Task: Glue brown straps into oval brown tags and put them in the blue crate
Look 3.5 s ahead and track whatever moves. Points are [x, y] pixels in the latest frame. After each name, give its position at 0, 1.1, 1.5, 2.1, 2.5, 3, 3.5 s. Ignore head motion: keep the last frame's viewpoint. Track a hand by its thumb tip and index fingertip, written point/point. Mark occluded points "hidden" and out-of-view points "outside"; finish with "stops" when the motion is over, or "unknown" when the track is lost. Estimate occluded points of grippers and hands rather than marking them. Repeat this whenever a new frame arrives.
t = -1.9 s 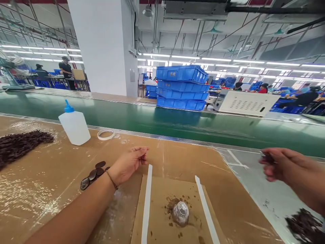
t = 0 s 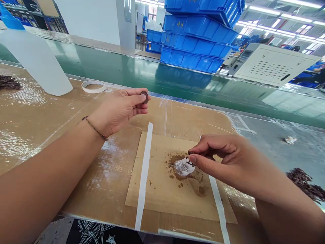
oval brown tag: [144, 97] [182, 115] [194, 132] [200, 137] [197, 137] stops
brown strap piece: [190, 159] [218, 131] [221, 132] [215, 135] [211, 136] [209, 136] [209, 132]
left hand: [149, 97]/[152, 95] [190, 125]/[186, 107] [202, 143]/[198, 122] [206, 148]/[204, 128] [206, 147]/[202, 128] [212, 152]/[204, 129] [204, 144]/[201, 131]
right hand: [188, 155]/[191, 162] [225, 125]/[218, 125] [223, 129]/[225, 124] [211, 137]/[213, 134] [208, 139]/[209, 139] [205, 136]/[204, 142] [203, 137]/[207, 141]

